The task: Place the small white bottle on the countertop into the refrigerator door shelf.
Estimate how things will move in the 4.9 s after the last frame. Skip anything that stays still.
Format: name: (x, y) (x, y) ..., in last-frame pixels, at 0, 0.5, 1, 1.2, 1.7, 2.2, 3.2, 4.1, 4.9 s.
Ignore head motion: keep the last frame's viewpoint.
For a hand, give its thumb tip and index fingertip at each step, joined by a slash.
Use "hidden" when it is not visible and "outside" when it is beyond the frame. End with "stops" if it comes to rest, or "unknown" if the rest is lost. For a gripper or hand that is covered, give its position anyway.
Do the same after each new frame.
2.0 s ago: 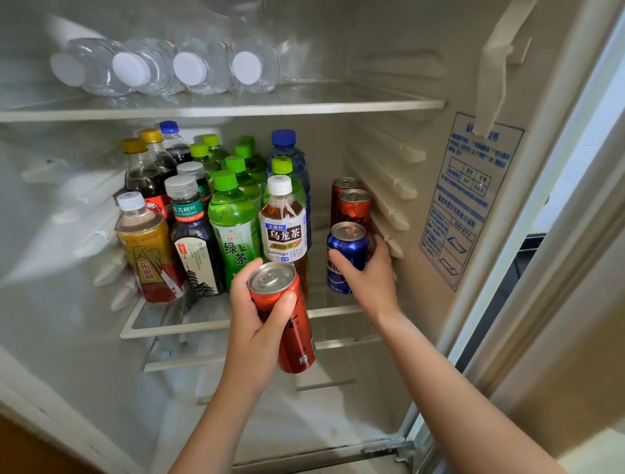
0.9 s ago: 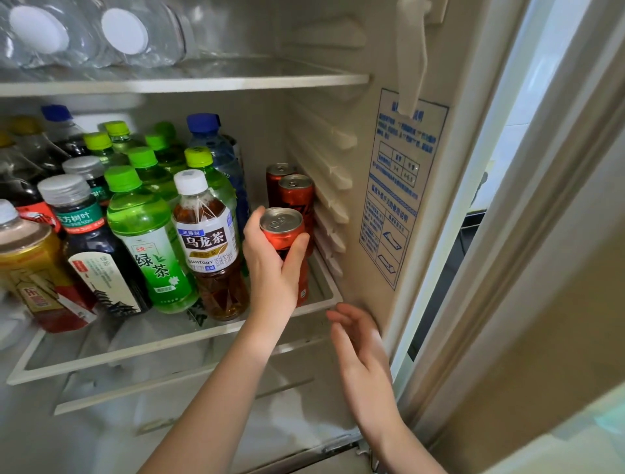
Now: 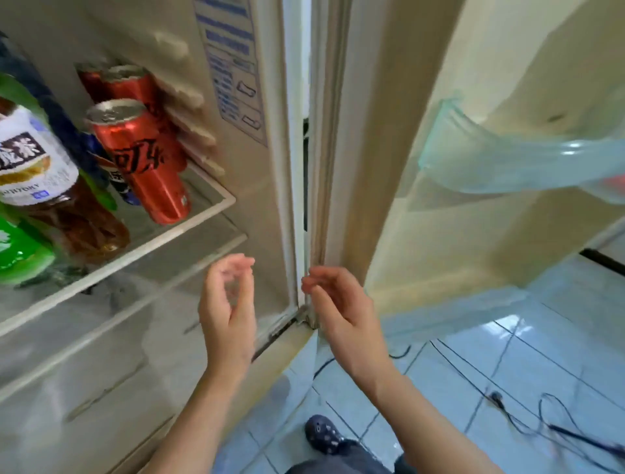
left hand: (246, 268)/(251, 256) (434, 438)/(442, 438) outside outside outside unknown
right hand: (313, 289)/(304, 278) outside outside outside unknown

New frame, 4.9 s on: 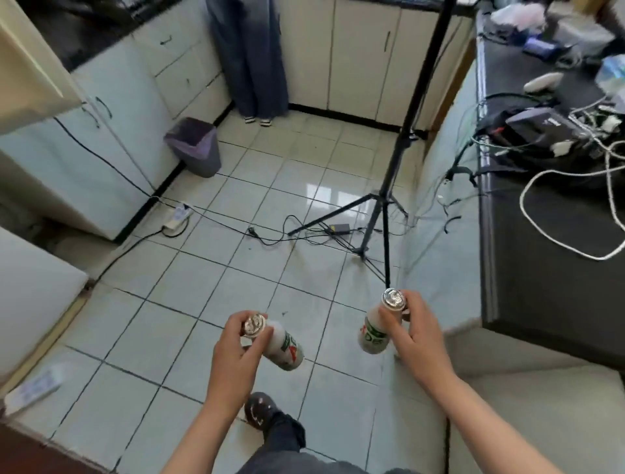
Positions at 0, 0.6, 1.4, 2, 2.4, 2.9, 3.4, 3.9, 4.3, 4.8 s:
small white AD milk bottle: (276, 344) outside outside outside outside outside outside hidden hidden hidden
small white AD milk bottle: (380, 324) (56, 253) outside outside outside outside outside hidden hidden hidden
left hand: (266, 329)/(263, 319) outside outside outside outside outside outside (137, 231)/(143, 234) (219, 262)/(214, 264) (351, 326)/(347, 323)
right hand: (382, 308)/(385, 304) (50, 240)/(41, 232) outside outside outside outside (56, 152)/(61, 145) (171, 290)/(178, 290) (223, 384)/(215, 381) outside

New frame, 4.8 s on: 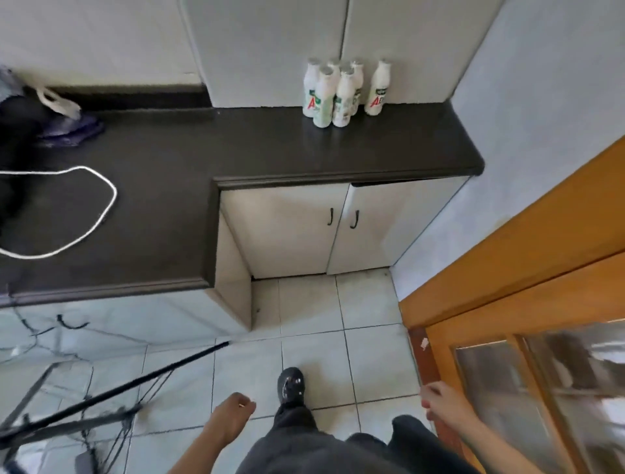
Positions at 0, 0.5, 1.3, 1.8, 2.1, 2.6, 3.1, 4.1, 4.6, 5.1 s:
small white AD milk bottle: (323, 99) (323, 99) (323, 99) (328, 97) (323, 102) (312, 117) (313, 184) outside outside hidden
small white AD milk bottle: (343, 99) (343, 99) (343, 99) (346, 95) (346, 98) (349, 115) (338, 143) outside outside hidden
left hand: (252, 404)/(249, 409) (313, 256)/(315, 261) (322, 86)/(318, 82) (336, 79)/(331, 70) (325, 81)/(318, 71) (308, 96)/(302, 77) (307, 172)/(299, 149) outside unknown
right hand: (422, 392)/(419, 396) (417, 282)/(412, 282) (378, 103)/(374, 99) (348, 74)/(352, 69) (345, 80)/(348, 74) (353, 97)/(354, 90) (337, 125)/(333, 115) outside outside unknown

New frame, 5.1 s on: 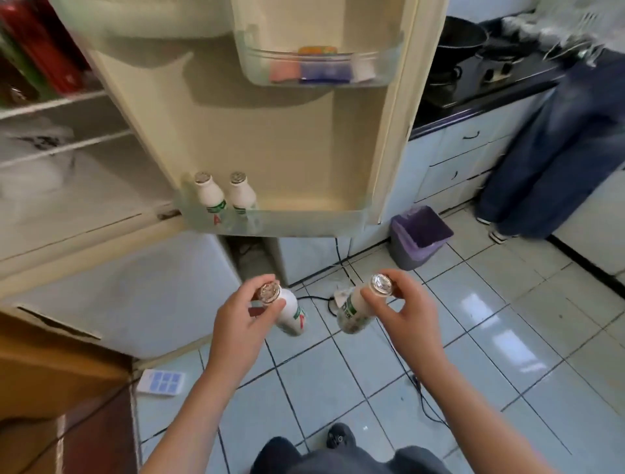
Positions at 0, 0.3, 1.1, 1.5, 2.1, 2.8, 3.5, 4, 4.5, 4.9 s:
small white AD milk bottle: (284, 308) (273, 223) (291, 196) stops
small white AD milk bottle: (362, 305) (340, 212) (322, 196) stops
left hand: (281, 302)/(279, 281) (267, 210)/(262, 187) (287, 184)/(295, 166) (289, 189)/(296, 167) (349, 241)/(356, 243) outside outside unknown
right hand: (364, 293)/(370, 284) (343, 192)/(352, 186) (310, 179)/(324, 171) (303, 189)/(320, 170) (413, 322)/(414, 316) outside outside unknown

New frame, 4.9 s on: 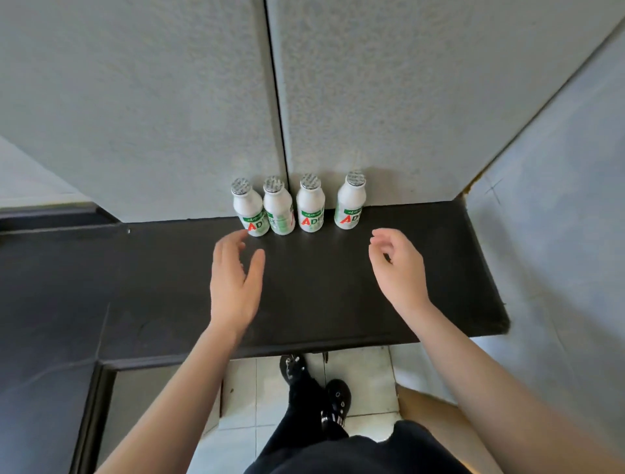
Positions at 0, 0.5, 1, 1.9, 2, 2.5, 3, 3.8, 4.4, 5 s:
small white AD milk bottle: (250, 208) (254, 209) (249, 229) outside outside outside hidden hidden hidden hidden
small white AD milk bottle: (350, 201) (351, 204) (351, 209) (259, 394) (236, 451) outside hidden hidden hidden hidden
left hand: (256, 250)/(247, 230) (253, 196)/(245, 176) (235, 212)/(231, 191) outside outside outside unknown
right hand: (372, 243)/(371, 229) (348, 197)/(360, 186) (351, 194)/(358, 195) (234, 387)/(244, 388) (200, 452)/(213, 448) outside unknown

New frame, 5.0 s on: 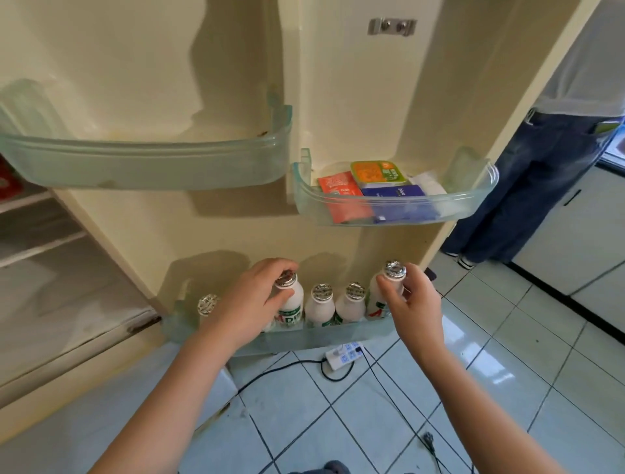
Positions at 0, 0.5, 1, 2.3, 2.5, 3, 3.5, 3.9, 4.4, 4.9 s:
left hand: (289, 290)/(297, 266) (295, 303)/(300, 280) (297, 321)/(296, 304) outside outside unknown
right hand: (380, 276)/(385, 280) (371, 294)/(381, 294) (399, 350)/(410, 327) unknown

